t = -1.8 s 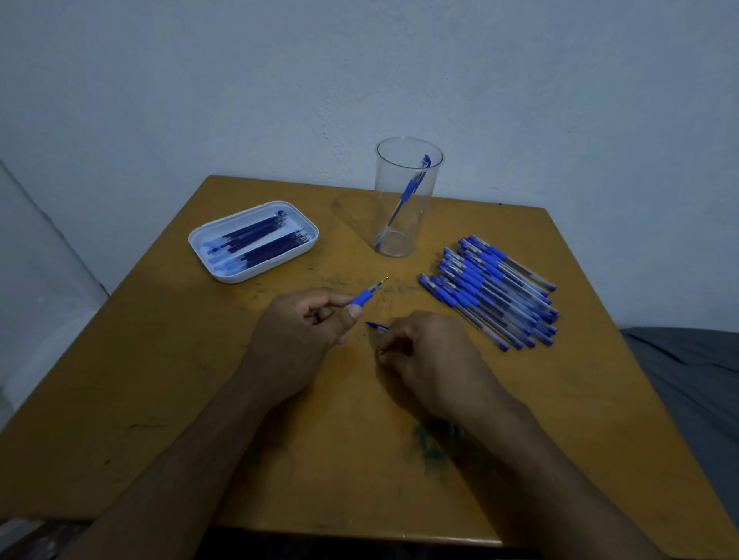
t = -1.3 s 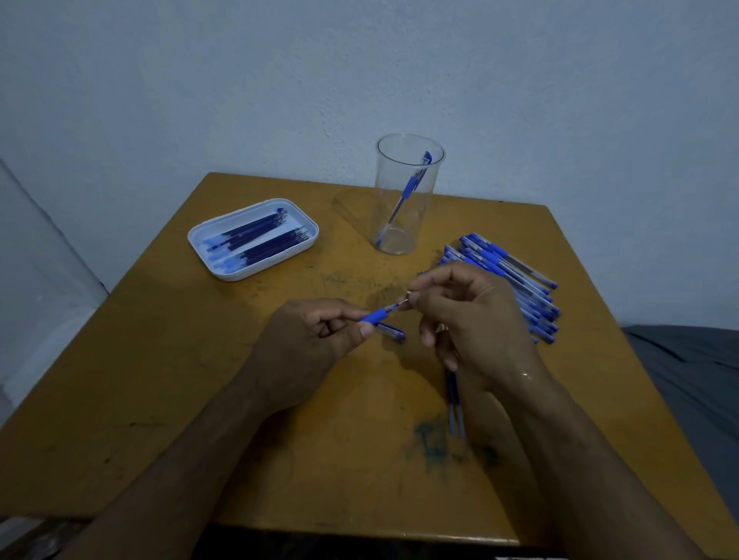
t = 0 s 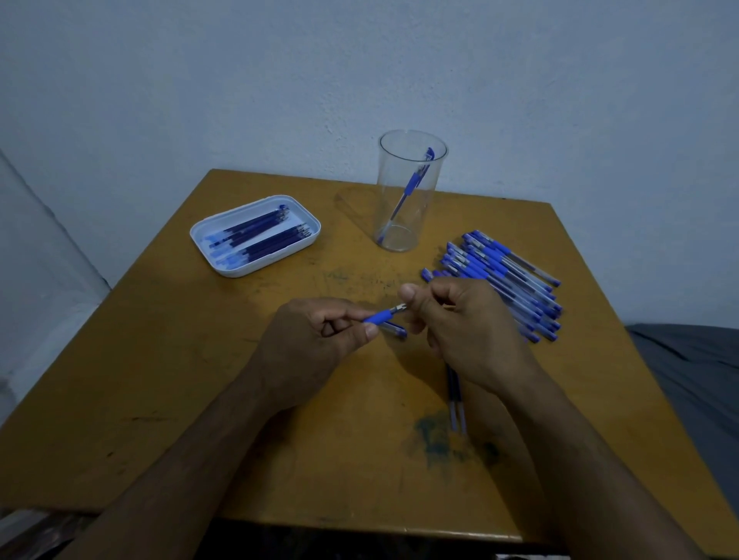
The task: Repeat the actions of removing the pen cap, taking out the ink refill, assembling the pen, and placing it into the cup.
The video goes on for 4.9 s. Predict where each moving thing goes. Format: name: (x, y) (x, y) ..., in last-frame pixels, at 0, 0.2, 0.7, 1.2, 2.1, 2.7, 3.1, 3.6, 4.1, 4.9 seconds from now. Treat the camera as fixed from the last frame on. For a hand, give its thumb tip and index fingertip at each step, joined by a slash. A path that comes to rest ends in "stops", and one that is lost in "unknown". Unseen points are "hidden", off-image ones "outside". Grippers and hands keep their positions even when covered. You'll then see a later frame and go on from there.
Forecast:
blue gel pen: (358, 326) (357, 325) (356, 325) (342, 307) (364, 305) (369, 304) (374, 303) (433, 211) (427, 110) (412, 200)
blue pen cap: (393, 329) (393, 329) (393, 329) (393, 329) (433, 268) (414, 282) (418, 277) (508, 130) (463, 7) hidden
metal pen tip cone: (401, 307) (397, 309) (398, 311) (385, 280) (410, 279) hidden hidden hidden hidden hidden
left hand: (374, 329)/(383, 312) (372, 327)/(381, 312) (371, 329)/(383, 308) (357, 303)/(357, 285) (368, 310)/(369, 296) (367, 307)/(370, 296) (373, 304)/(376, 293) (353, 299)/(349, 260) (354, 296)/(350, 270) (355, 296)/(351, 269)
right hand: (403, 289)/(409, 315) (402, 300)/(398, 304) (397, 300)/(401, 312) (392, 305)/(404, 291) (435, 267)/(445, 257) (411, 281)/(423, 274) (401, 281)/(425, 262) (445, 176)/(472, 145) (433, 80)/(447, 44) (452, 178)/(447, 189)

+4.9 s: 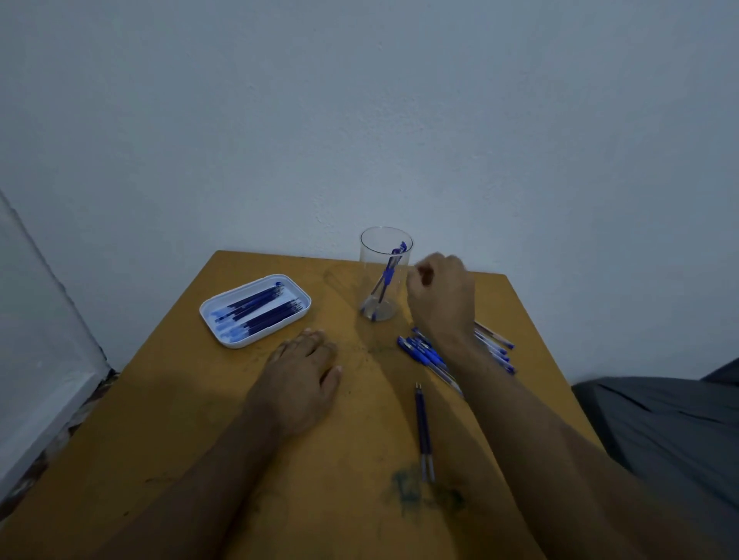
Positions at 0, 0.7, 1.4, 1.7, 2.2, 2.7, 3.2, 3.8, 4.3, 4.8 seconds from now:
blue gel pen: (431, 365) (400, 344) (390, 424) (339, 409) (347, 387) (349, 393) (319, 364) (330, 386) (333, 392) (335, 391)
blue pen cap: hidden hidden (374, 373) (369, 371) (365, 375) (371, 379) (368, 378) (360, 391) stops
metal pen tip cone: hidden hidden hidden hidden hidden hidden (327, 333) (361, 365) (364, 379) (369, 373)
left hand: (340, 363)/(337, 338) (340, 362)/(337, 337) (350, 373)/(354, 378) (352, 357)/(352, 383) (357, 384)/(356, 402) (357, 387)/(343, 415) (318, 350)/(328, 359) (344, 387)/(344, 373) (346, 395)/(348, 378) (347, 393)/(350, 376)
right hand: (415, 267)/(412, 275) (401, 337)/(407, 340) (367, 362)/(368, 369) (365, 366)/(362, 368) (363, 372)/(366, 372) (368, 375)/(372, 375) (368, 371)/(363, 367) (380, 356)/(371, 365) (363, 370)/(363, 380) (365, 383)/(355, 364)

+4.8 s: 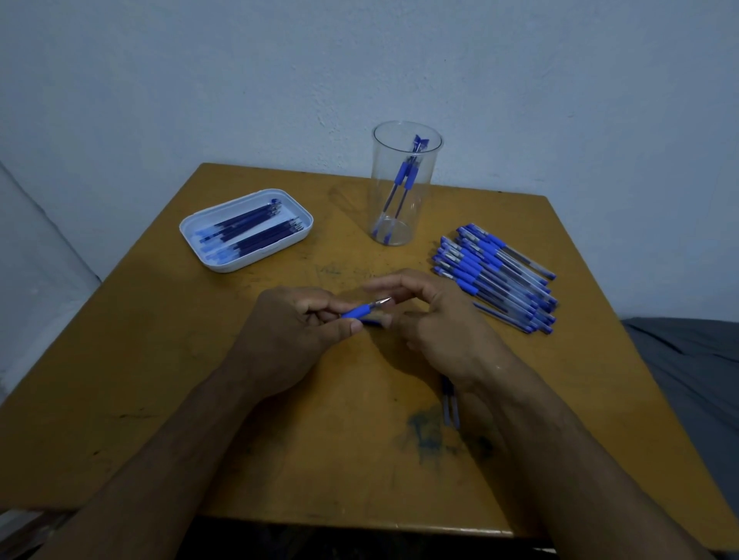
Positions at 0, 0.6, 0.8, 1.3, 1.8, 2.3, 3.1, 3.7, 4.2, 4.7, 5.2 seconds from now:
blue gel pen: (337, 319) (336, 317) (337, 317) (329, 306) (331, 308) (341, 309) (334, 313) (335, 317) (336, 317) (334, 313) (225, 240)
metal pen tip cone: (383, 301) (381, 298) (382, 300) (371, 333) stops
blue ink refill: hidden hidden hidden (368, 282) (371, 285) (380, 285) (418, 333) (415, 322) (440, 369) (439, 369) hidden
left hand: (355, 325)/(359, 305) (355, 324)/(358, 305) (355, 323)/(359, 303) (348, 306)/(346, 293) (351, 308)/(350, 295) (352, 311)/(356, 302) (347, 313)/(351, 310) (348, 316)/(351, 313) (349, 316)/(351, 314) (348, 312)/(352, 309) (230, 233)/(235, 235)
right hand: (378, 313)/(365, 290) (381, 298)/(376, 296) (376, 297)/(377, 292) (368, 330)/(373, 326) (372, 332)/(369, 325) (377, 292)/(370, 296) (414, 308)/(418, 317) (402, 334)/(402, 318) (418, 355)/(417, 319) (417, 352)/(417, 318) (303, 282)/(306, 263)

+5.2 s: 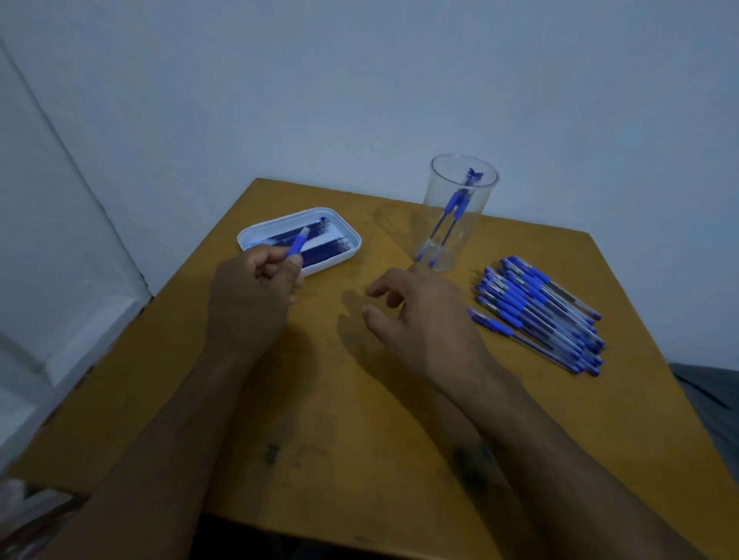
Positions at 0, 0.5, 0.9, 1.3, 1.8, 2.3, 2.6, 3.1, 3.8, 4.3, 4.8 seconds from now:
blue gel pen: (289, 256) (200, 252) (197, 253) (262, 254) (389, 305) (405, 323) (404, 325) (406, 324) (390, 317) (397, 330) (397, 332)
metal pen tip cone: (418, 362) (418, 362) (418, 362) (418, 362) (418, 362) (418, 362) (418, 362) (418, 362) (438, 332) (453, 310) (452, 315)
blue ink refill: hidden hidden hidden (350, 255) (478, 277) (510, 278) (510, 279) (494, 287) (429, 296) (438, 315) (438, 318)
left hand: (294, 250)/(296, 252) (206, 249)/(209, 254) (202, 247)/(205, 250) (268, 250)/(269, 246) (399, 305)/(407, 301) (414, 325)/(422, 313) (414, 327)/(420, 313) (416, 328)/(426, 312) (401, 318)/(407, 309) (407, 335)/(414, 322) (408, 337)/(413, 325)
right hand: (360, 303)/(363, 284) (310, 253)/(295, 243) (307, 251)/(291, 245) (360, 226)/(339, 229) (459, 285)/(455, 298) (495, 280)/(482, 286) (494, 281)/(480, 285) (492, 281)/(475, 296) (421, 357)/(411, 354) (460, 312)/(458, 307) (457, 318)/(453, 312)

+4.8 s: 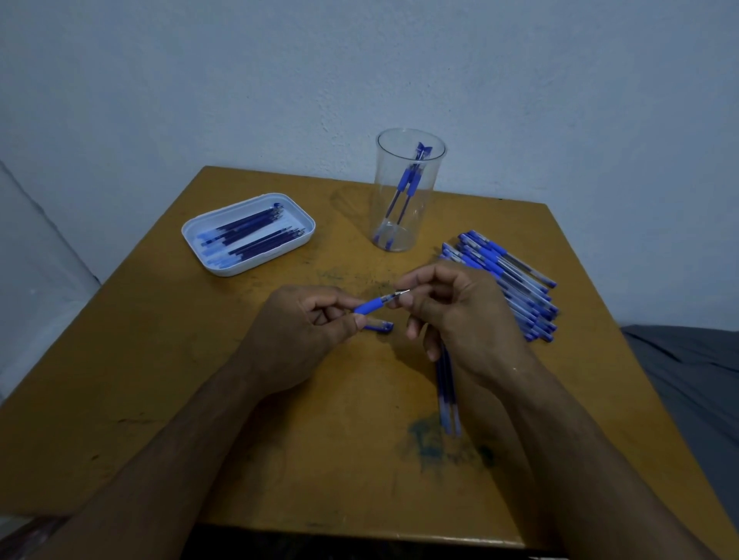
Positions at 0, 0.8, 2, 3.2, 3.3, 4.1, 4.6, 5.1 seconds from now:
blue gel pen: (349, 314) (350, 315) (345, 316) (338, 299) (339, 300) (349, 302) (351, 305) (357, 304)
blue pen cap: (379, 327) (379, 327) (379, 327) (414, 276) (411, 277) (400, 279) (398, 285) (405, 281)
metal pen tip cone: (402, 292) (395, 297) (392, 307) (382, 274) (384, 276) hidden hidden hidden
left hand: (359, 319)/(365, 306) (361, 322)/(368, 304) (361, 321)/(367, 300) (351, 300)/(355, 279) (352, 302)/(356, 281) (362, 305)/(367, 276) (361, 310)/(367, 286) (364, 310)/(371, 282)
right hand: (407, 294)/(403, 289) (400, 279)/(401, 311) (394, 296)/(400, 313) (410, 276)/(414, 251) (410, 273)/(430, 247) (405, 279)/(409, 260) (401, 289)/(407, 270) (398, 283)/(413, 254)

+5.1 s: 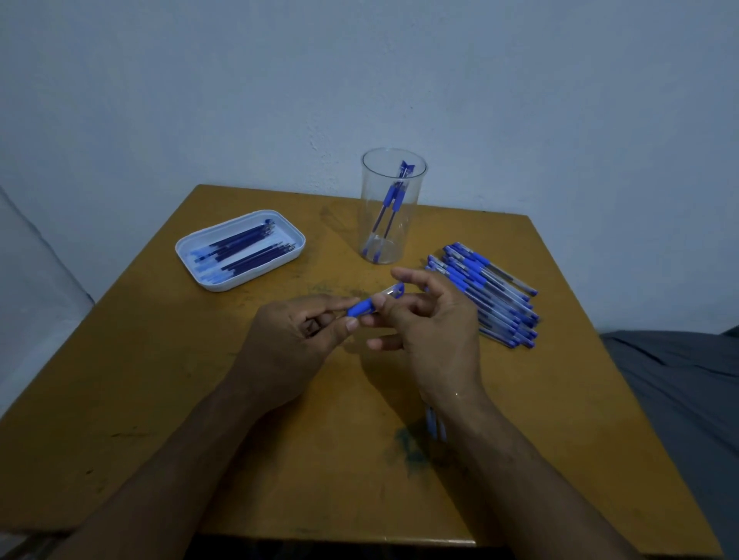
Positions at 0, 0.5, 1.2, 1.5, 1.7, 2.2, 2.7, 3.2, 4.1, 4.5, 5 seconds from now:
blue gel pen: (344, 316) (419, 178) (388, 201) (378, 213) stops
blue pen cap: (389, 293) (461, 142) hidden hidden hidden hidden hidden hidden hidden hidden hidden
blue gel pen: hidden (452, 313) (452, 313) (452, 313) (452, 313) (419, 301) (415, 338) (349, 334) (342, 338) (317, 315) (322, 333)
blue pen cap: hidden hidden hidden hidden hidden hidden (394, 278) (384, 319) (400, 305) (385, 313) (366, 333)
left hand: (351, 322)/(357, 295) (353, 325)/(345, 285) (355, 319)/(351, 288) (356, 318)/(352, 288) (356, 318)/(352, 289) (357, 319)/(352, 288) (345, 303)/(349, 318) (360, 335)/(364, 341) (358, 333)/(362, 342) (326, 301)/(331, 312) (343, 330)/(342, 329)
right hand: (382, 295)/(396, 267) (448, 153)/(464, 114) (395, 157)/(396, 149) (397, 162)/(394, 183) (424, 177)/(429, 166) (431, 303)/(426, 301) (386, 272)/(390, 258) (372, 319)/(368, 320) (391, 303)/(391, 305) (384, 307)/(370, 304) (365, 333)/(367, 321)

